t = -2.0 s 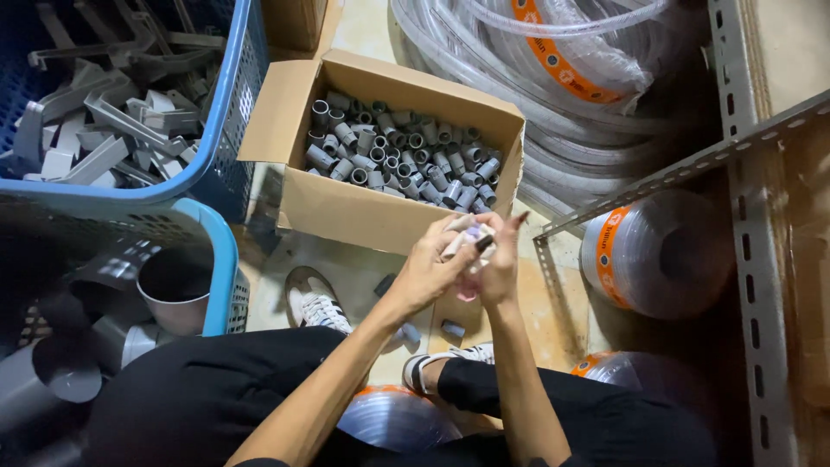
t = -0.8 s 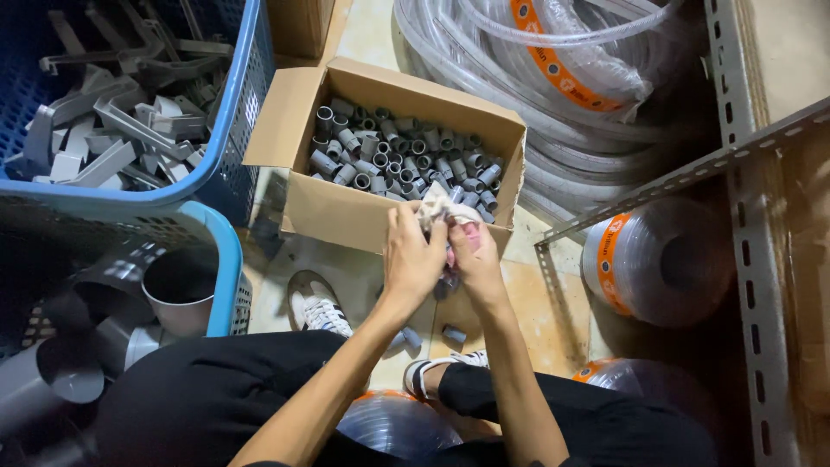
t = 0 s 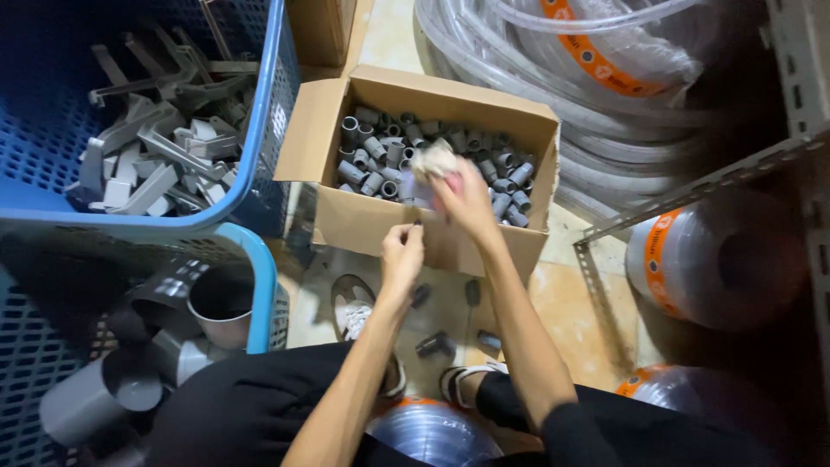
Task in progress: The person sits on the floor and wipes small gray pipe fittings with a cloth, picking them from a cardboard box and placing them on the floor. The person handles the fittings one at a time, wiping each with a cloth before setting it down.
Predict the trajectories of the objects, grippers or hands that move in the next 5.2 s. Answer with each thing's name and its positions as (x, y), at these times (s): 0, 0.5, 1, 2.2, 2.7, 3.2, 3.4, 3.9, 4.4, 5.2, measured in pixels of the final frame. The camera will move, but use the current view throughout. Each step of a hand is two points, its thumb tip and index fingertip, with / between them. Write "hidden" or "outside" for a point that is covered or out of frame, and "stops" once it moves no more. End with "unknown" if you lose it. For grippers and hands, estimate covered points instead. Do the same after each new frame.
pink, purple and cream cloth: (431, 171) (430, 173) (518, 241) (510, 250) (517, 255) (484, 241) (494, 253) (524, 247) (528, 269) (465, 250)
small gray pipe fitting: hidden (414, 212) hidden hidden hidden (466, 230) (466, 244) (490, 253) (511, 259) hidden
left hand: (419, 230)/(419, 230) (413, 219)/(408, 211) (460, 217)/(467, 219) (501, 239)/(493, 239) (535, 270)/(518, 260) (470, 231)/(475, 239) (488, 248)/(473, 233) (513, 256)/(499, 250) (507, 263)/(516, 235) (453, 239)/(465, 243)
right hand: (426, 186)/(440, 168) (426, 185)/(438, 164) (573, 215)/(546, 223) (519, 234)/(519, 212) (553, 232)/(522, 246) (496, 239)/(490, 225) (503, 234)/(500, 228) (542, 217)/(541, 224) (515, 254)/(505, 247) (466, 248)/(489, 224)

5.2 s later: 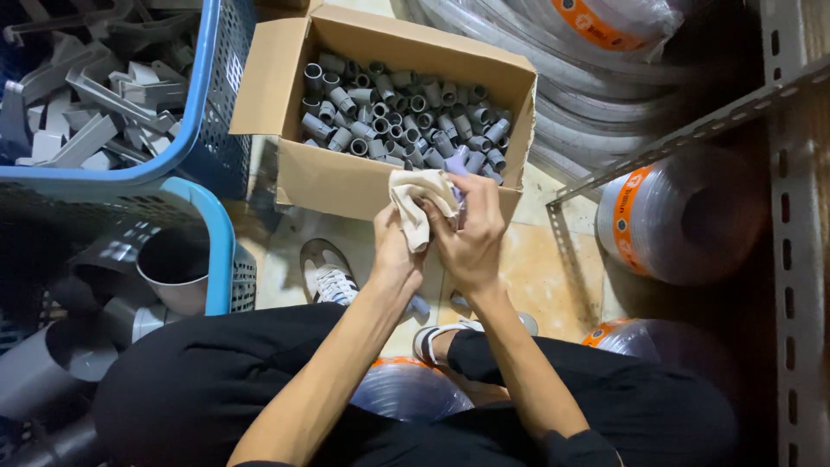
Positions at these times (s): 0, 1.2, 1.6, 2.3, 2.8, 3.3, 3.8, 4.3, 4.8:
pink, purple and cream cloth: (423, 200) (460, 193) (427, 220) (437, 286) (414, 162) (367, 129) (445, 221) (489, 163) (448, 181)
small gray pipe fitting: hidden (433, 179) (412, 179) (413, 251) hidden hidden hidden hidden hidden
small gray pipe fitting: hidden hidden hidden hidden hidden hidden (414, 185) (443, 206) (452, 206)
left hand: (412, 189)/(425, 193) (413, 170)/(425, 172) (404, 168)/(408, 160) (420, 264)/(407, 250) (404, 192)/(403, 186) (409, 189)/(402, 185) (413, 179)/(422, 187) (430, 189)/(443, 208) (431, 177)/(449, 186)
right hand: (424, 197)/(449, 170) (461, 198)/(452, 202) (410, 243)/(417, 212) (416, 253)/(426, 265) (411, 143)/(419, 134) (376, 133)/(375, 121) (420, 208)/(429, 175) (513, 200)/(514, 147) (453, 206)/(473, 150)

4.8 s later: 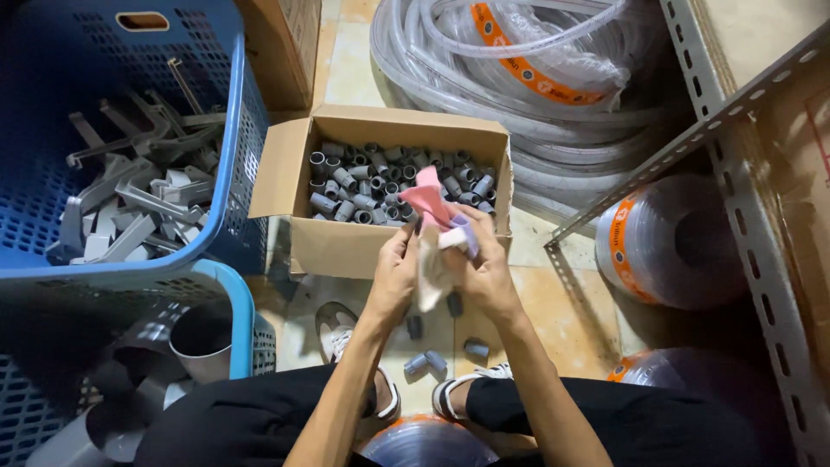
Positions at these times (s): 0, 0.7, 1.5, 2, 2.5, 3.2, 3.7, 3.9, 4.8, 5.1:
pink, purple and cream cloth: (436, 227) (471, 235) (441, 228) (464, 235) (435, 238) (467, 241) (463, 228) (480, 234) (454, 246) (448, 249)
small gray pipe fitting: (445, 249) (455, 246) (448, 239) (443, 236) (413, 227) (461, 264) (440, 241) (462, 243) (346, 243) (297, 336)
left hand: (422, 226)/(439, 232) (468, 257)/(451, 238) (421, 232)/(426, 229) (443, 238)/(423, 202) (407, 224)/(421, 221) (467, 261)/(461, 233) (446, 240)/(443, 227) (464, 247)/(437, 210) (432, 277)/(422, 272) (440, 279)/(433, 273)
right hand: (443, 247)/(453, 199) (471, 231)/(461, 210) (424, 244)/(419, 219) (471, 238)/(456, 221) (443, 267)/(439, 222) (495, 226)/(462, 223) (458, 230)/(469, 225) (502, 224)/(487, 203) (430, 252)/(430, 254) (435, 242)/(436, 239)

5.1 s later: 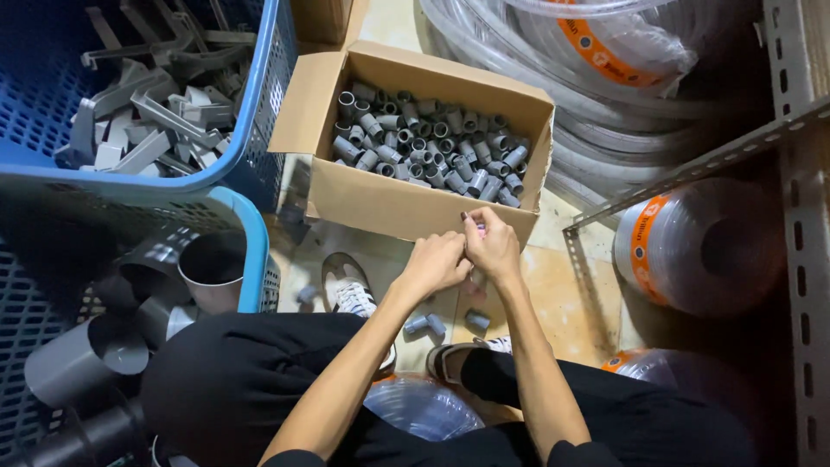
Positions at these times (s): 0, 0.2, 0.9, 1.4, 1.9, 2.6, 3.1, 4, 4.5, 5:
pink, purple and cream cloth: (479, 233) (472, 225) (453, 221) (558, 206) (477, 216) (514, 233) (526, 220) (532, 219) (501, 251) (469, 271)
small gray pipe fitting: hidden hidden (420, 179) (455, 210) (468, 225) (487, 247) (485, 231) (470, 206) (471, 213) (484, 222)
left hand: (464, 264)/(456, 255) (458, 248)/(455, 235) (419, 193)/(410, 181) (432, 197)/(450, 209) (461, 218)/(471, 203) (513, 259)/(478, 234) (513, 247)/(503, 227) (455, 204)/(466, 198) (458, 214)/(464, 202) (478, 216)/(491, 225)
right hand: (466, 224)/(467, 220) (462, 208)/(465, 184) (444, 184)/(436, 170) (593, 209)/(585, 215) (490, 226)/(500, 181) (532, 225)/(511, 229) (516, 235)/(518, 221) (564, 214)/(549, 208) (503, 239)/(494, 220) (451, 266)/(479, 230)

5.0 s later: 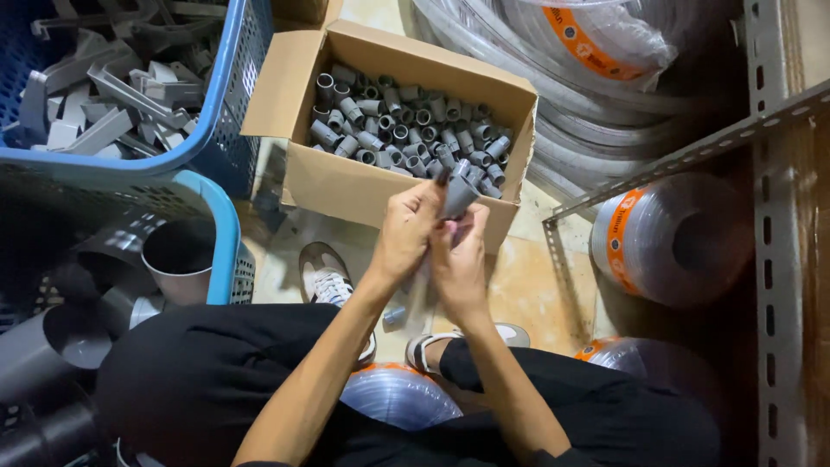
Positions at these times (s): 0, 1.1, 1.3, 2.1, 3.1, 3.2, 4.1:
pink, purple and cream cloth: (441, 246) (444, 301) (460, 318) (438, 285) (427, 160) (427, 174) (530, 184)
small gray pipe fitting: hidden hidden hidden hidden (408, 115) (376, 146) (482, 207)
left hand: (450, 187)/(463, 198) (276, 370)/(262, 335) (278, 346)/(270, 330) (409, 238)/(395, 240) (417, 123)/(412, 114) (393, 134)/(389, 130) (473, 209)/(472, 207)
right hand: (423, 241)/(452, 206) (452, 275)/(459, 289) (468, 296)/(482, 298) (432, 258)/(436, 266) (428, 164)/(431, 161) (431, 152)/(431, 145) (565, 181)/(556, 167)

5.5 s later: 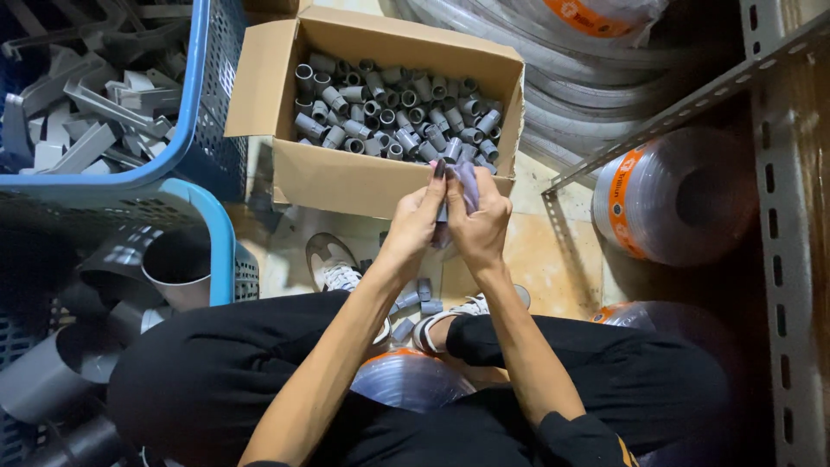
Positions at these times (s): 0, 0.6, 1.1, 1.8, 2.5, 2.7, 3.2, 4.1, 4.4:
pink, purple and cream cloth: (460, 195) (447, 183) (458, 207) (542, 154) (436, 182) (424, 189) (402, 247) (383, 241) (429, 251)
small gray pipe fitting: (442, 201) hidden hidden (410, 165) (418, 168) (405, 168) (382, 193) (384, 211) (392, 188)
left hand: (444, 176)/(457, 208) (422, 169)/(423, 159) (450, 185)/(447, 181) (376, 152)/(406, 161) (403, 168)/(412, 162) (388, 161)/(396, 158) (398, 178)/(398, 196) (378, 186)/(374, 210) (379, 169)/(393, 189)
right hand: (449, 179)/(451, 184) (497, 176)/(446, 147) (472, 165)/(451, 185) (554, 147)/(561, 120) (421, 195)/(442, 170) (418, 206)/(432, 177) (417, 261)/(397, 229) (389, 260)/(385, 240) (413, 254)/(409, 247)

